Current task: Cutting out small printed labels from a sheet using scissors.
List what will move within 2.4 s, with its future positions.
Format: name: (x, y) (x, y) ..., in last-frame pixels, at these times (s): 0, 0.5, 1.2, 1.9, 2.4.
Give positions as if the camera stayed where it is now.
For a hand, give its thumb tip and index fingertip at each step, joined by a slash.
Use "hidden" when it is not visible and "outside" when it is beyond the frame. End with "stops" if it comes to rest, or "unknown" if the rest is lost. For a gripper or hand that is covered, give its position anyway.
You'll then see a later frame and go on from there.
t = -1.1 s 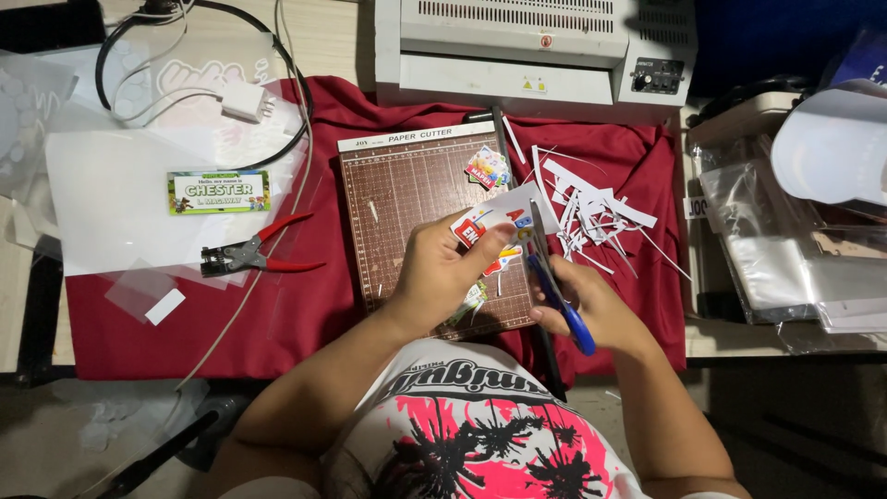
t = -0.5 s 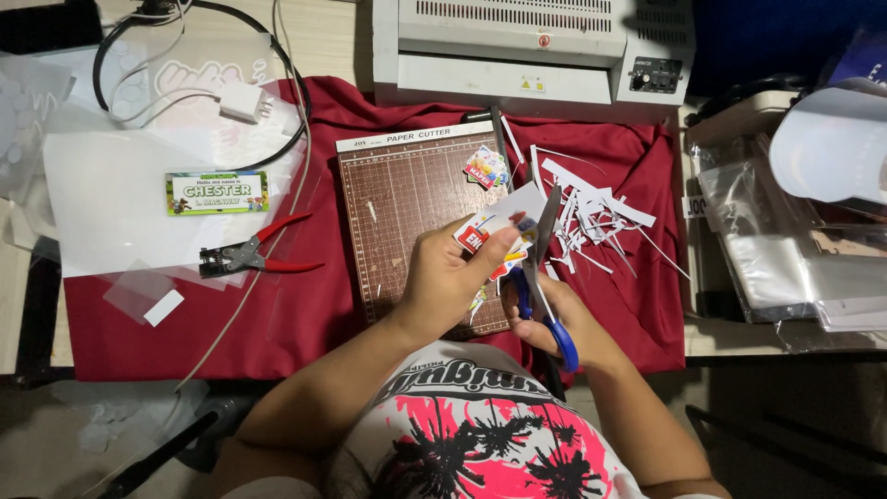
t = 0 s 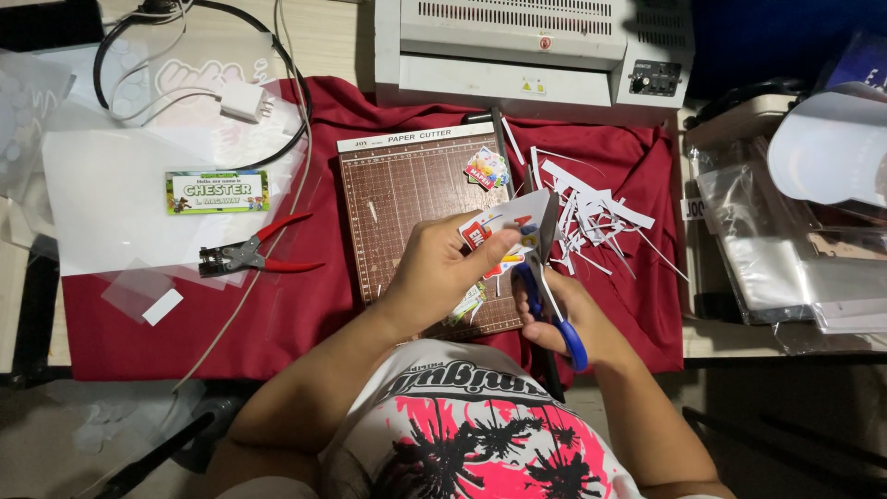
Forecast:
right hand: (526, 333)/(520, 299) (525, 330)/(525, 298) (535, 328)/(526, 279) (542, 325)/(549, 287) (537, 332)/(526, 275)

